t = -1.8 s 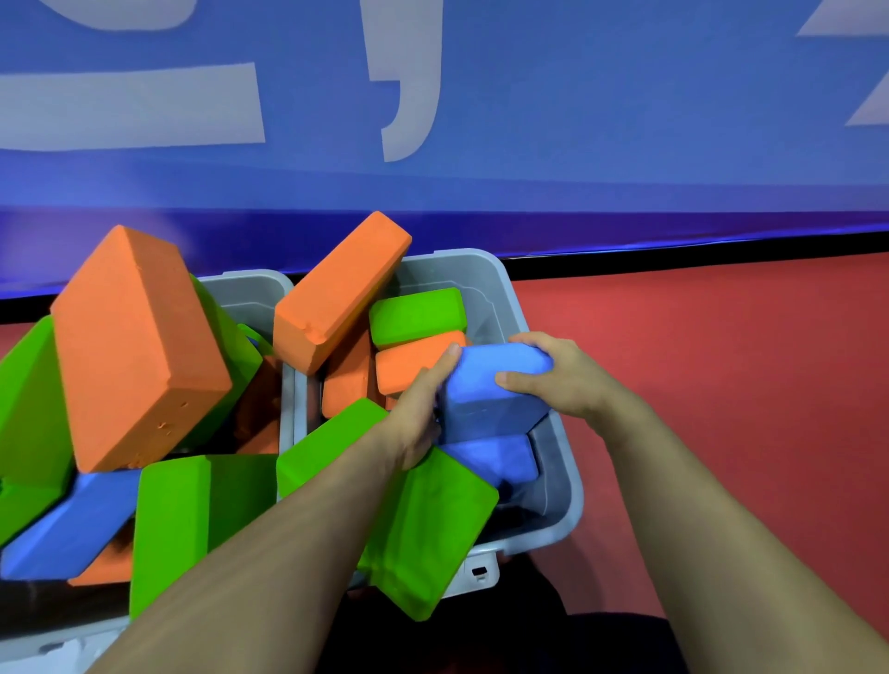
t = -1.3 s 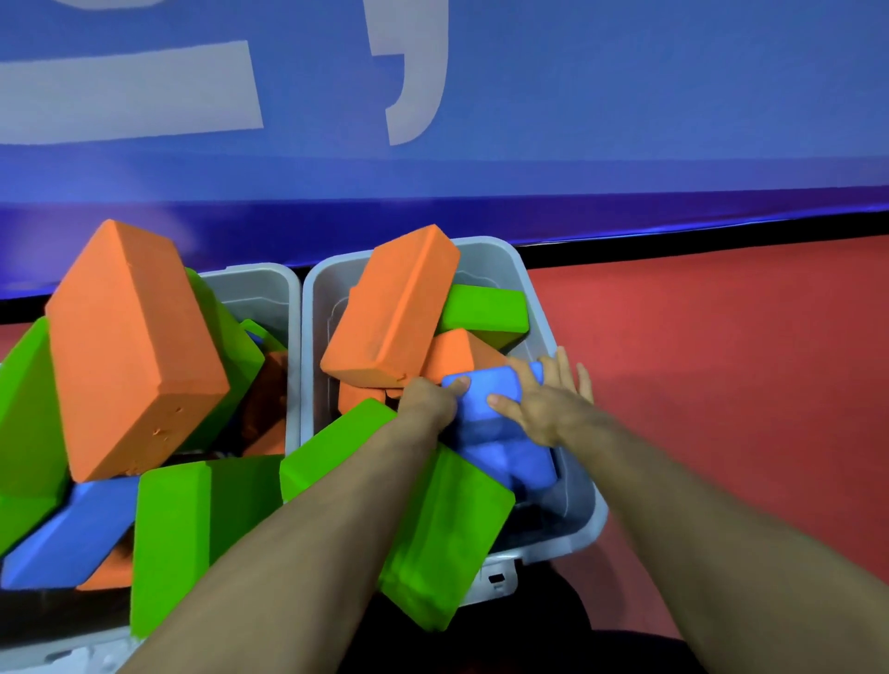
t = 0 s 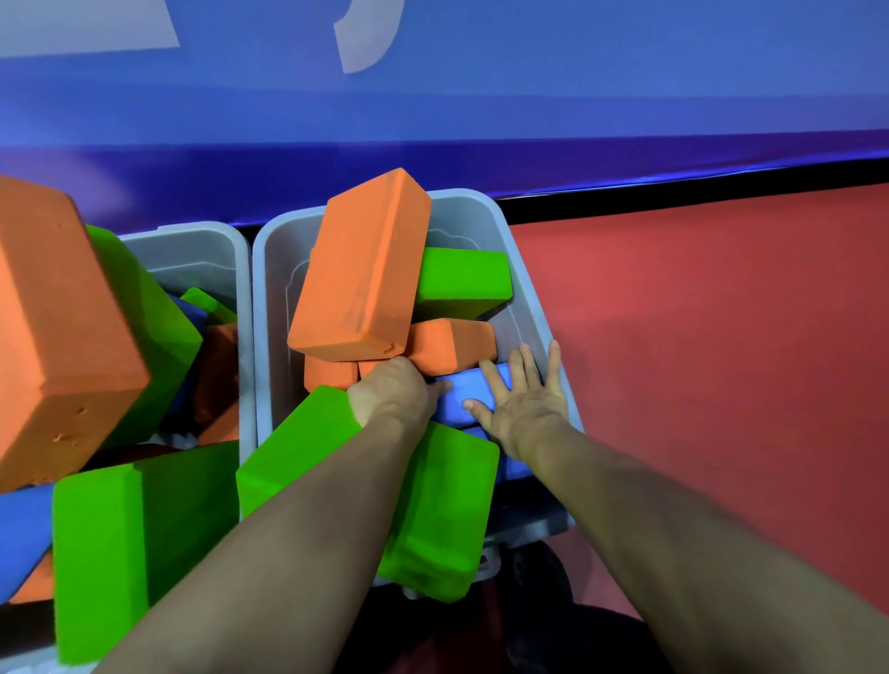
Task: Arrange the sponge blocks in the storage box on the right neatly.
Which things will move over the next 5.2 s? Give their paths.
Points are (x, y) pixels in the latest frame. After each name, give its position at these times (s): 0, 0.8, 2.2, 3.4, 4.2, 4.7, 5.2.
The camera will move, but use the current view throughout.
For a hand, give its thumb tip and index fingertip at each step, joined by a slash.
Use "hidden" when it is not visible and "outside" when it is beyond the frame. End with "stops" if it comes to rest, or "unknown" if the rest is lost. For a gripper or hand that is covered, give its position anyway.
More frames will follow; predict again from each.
blue sponge block: (475, 395) (457, 394) (441, 397) stops
orange sponge block: (361, 267) (361, 267) (485, 258) (543, 427) (552, 386) stops
green sponge block: (396, 491) (396, 491) (405, 471) (357, 476) (381, 488) (396, 483) (396, 483)
orange sponge block: (329, 372) (329, 372) (329, 372) (329, 372) (279, 305) (292, 290) (255, 243)
left hand: (449, 380)/(402, 380) (439, 366)/(399, 375) (350, 430)/(300, 396) (301, 426)/(267, 403) (299, 350)/(278, 349) (293, 347)/(272, 342) (269, 294)/(248, 302)
right hand: (472, 397)/(488, 351) (457, 356)/(476, 332) (483, 291)/(501, 308) (556, 536)/(589, 479) (319, 300)/(344, 269) (300, 315)/(343, 278) (303, 239)/(377, 193)

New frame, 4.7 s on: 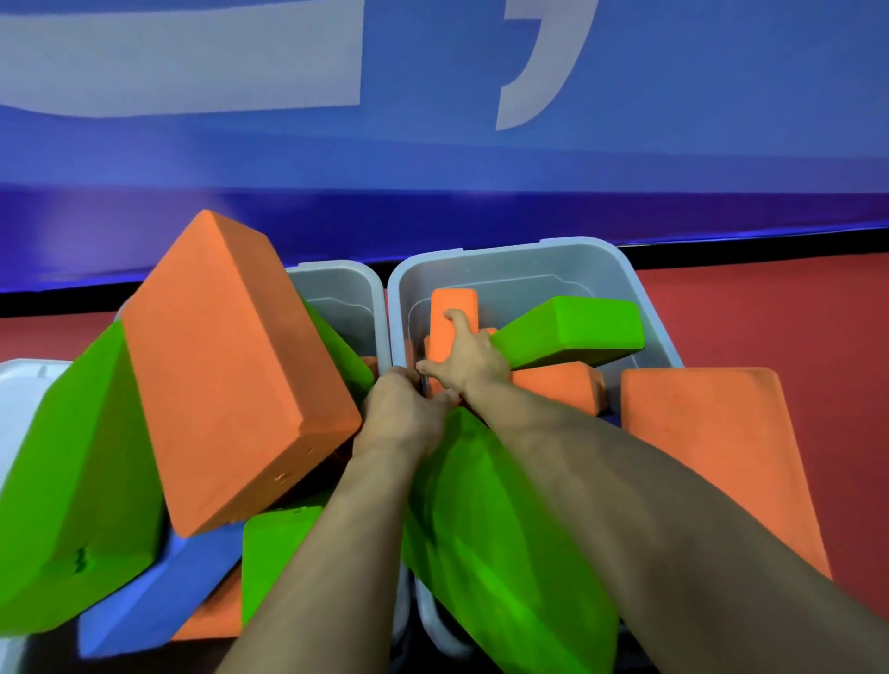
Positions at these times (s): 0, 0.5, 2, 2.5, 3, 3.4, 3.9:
orange sponge block: (453, 333) (494, 293) hidden (376, 224) (385, 238) (389, 243) (393, 248)
green sponge block: (569, 331) (569, 331) (569, 331) (569, 331) (569, 331) (584, 327) (533, 343)
orange sponge block: hidden hidden (458, 372) (458, 370) (455, 396) (462, 364) (462, 364)
left hand: (456, 391)/(426, 384) (456, 339)/(417, 344) unknown
right hand: (423, 354)/(459, 320) (493, 286)/(563, 245) (446, 362)/(449, 329) (453, 359)/(454, 326) (445, 372)/(439, 337) (482, 389)/(486, 366) (553, 358)/(505, 295)

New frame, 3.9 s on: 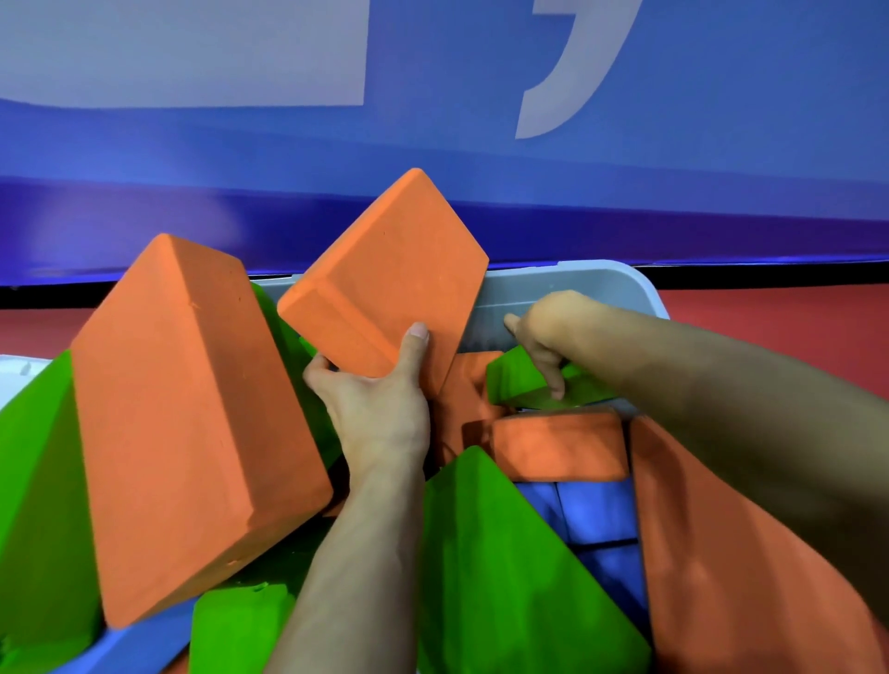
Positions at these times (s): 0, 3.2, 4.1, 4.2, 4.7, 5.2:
orange sponge block: (386, 283) (389, 273) (404, 227) (407, 228) (416, 232) (452, 258)
green sponge block: (545, 378) (600, 368) stops
orange sponge block: (465, 403) (480, 404) (475, 400) (476, 403) (482, 408) (627, 602)
left hand: (417, 319)/(333, 343) (417, 313)/(348, 327) (441, 294)/(330, 277) (441, 296)/(330, 275) (446, 300)/(335, 274) (469, 306)/(378, 307)
right hand: (566, 399)/(516, 320) (449, 385)/(480, 349) (481, 417)/(476, 349) (497, 417)/(472, 349) (518, 410)/(461, 352) (549, 383)/(561, 353)

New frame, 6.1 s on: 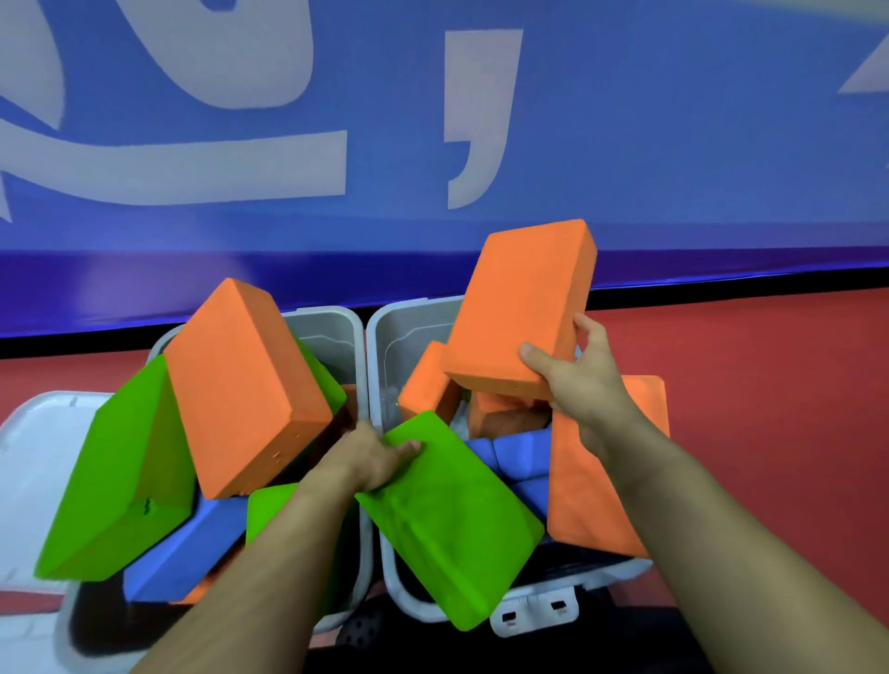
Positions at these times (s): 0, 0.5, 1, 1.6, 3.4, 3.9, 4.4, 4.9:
orange sponge block: (606, 466) (606, 466) (606, 466) (603, 465) (517, 530) stops
green sponge block: (449, 516) (445, 453) (414, 369) (416, 342) (349, 268) (363, 260) (369, 265) (385, 300)
orange sponge block: (522, 308) (526, 314) (516, 328) stops
orange sponge block: (429, 382) (429, 382) hidden hidden (389, 373) (394, 371) (399, 369) (398, 398)
left hand: (426, 440)/(375, 432) (444, 400)/(392, 408) (423, 379)/(367, 336) (423, 346)/(361, 302) (361, 301)/(294, 261) (371, 291)/(304, 255) (376, 292)/(313, 253) (381, 327)/(340, 267)
right hand: (515, 342)/(571, 315) (537, 338)/(551, 341) (532, 362)/(547, 350) (577, 360)/(642, 360) (424, 408)/(397, 376) unknown

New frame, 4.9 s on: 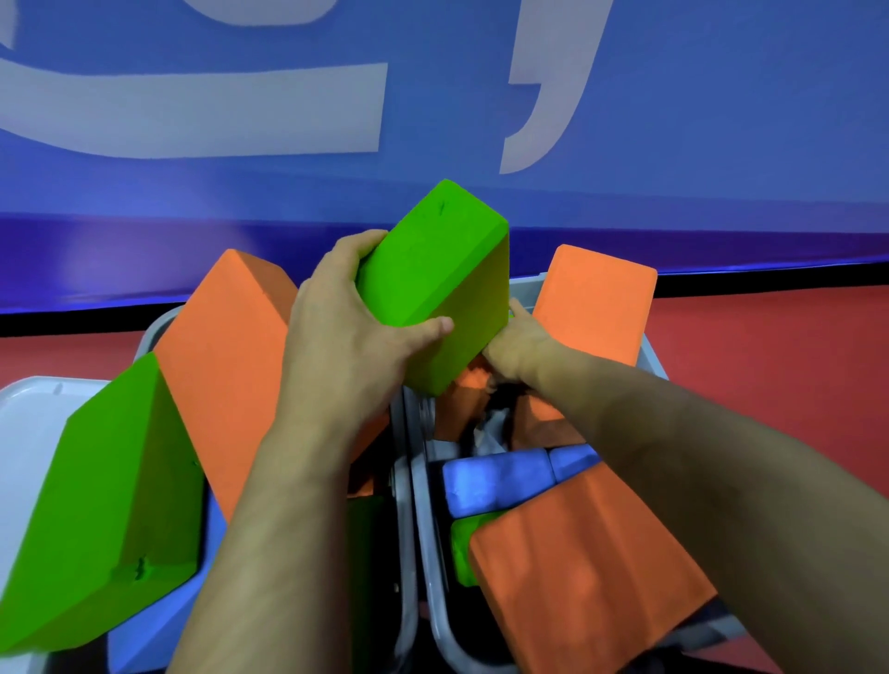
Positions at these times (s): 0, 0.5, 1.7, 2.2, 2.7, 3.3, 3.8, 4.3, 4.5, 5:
green sponge block: (438, 285) (467, 325) (530, 373) (552, 398) (567, 403) (542, 416) (534, 418) (516, 431) (510, 438) (496, 440)
orange sponge block: (594, 317) (589, 332) (632, 326) (632, 342) (631, 343) (639, 337) stops
orange sponge block: (543, 421) (543, 421) (543, 421) (543, 421) (543, 421) (543, 421) (583, 407) (593, 410) stops
left hand: (452, 323)/(396, 239) (457, 369)/(420, 257) (499, 402)/(488, 303) (517, 425)/(516, 330) (529, 433)/(529, 332) (502, 439)/(508, 341) (492, 460)/(495, 378) (499, 442)/(476, 391) (488, 449)/(457, 405) (484, 440)/(449, 401)
right hand: (490, 377)/(460, 331) (549, 321)/(538, 306) (679, 345)/(687, 379) (690, 370)/(690, 402) (700, 339)/(741, 334) (576, 336)/(545, 357) (562, 396)/(541, 382) (504, 415)/(513, 396) (495, 428)/(506, 409) (494, 418)/(498, 409)

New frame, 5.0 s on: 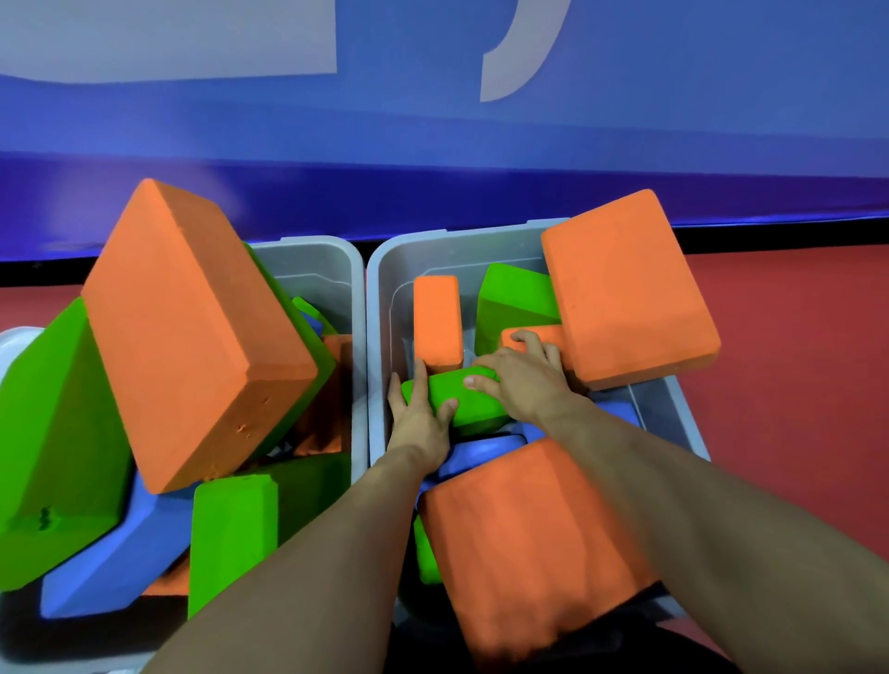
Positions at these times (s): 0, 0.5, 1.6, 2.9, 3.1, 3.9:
orange sponge block: (535, 548) (535, 548) (594, 587) (639, 355) (648, 356) (573, 256)
left hand: (452, 399)/(419, 358) (473, 454)/(398, 382) (446, 487)/(430, 401) (482, 490)/(482, 413) (483, 497)/(482, 418) (548, 307)/(482, 305)
right hand: (465, 376)/(473, 367) (463, 385)/(473, 349) (560, 551)/(536, 470) (631, 333)/(730, 312) (638, 327)/(735, 311) (602, 246)/(598, 288)

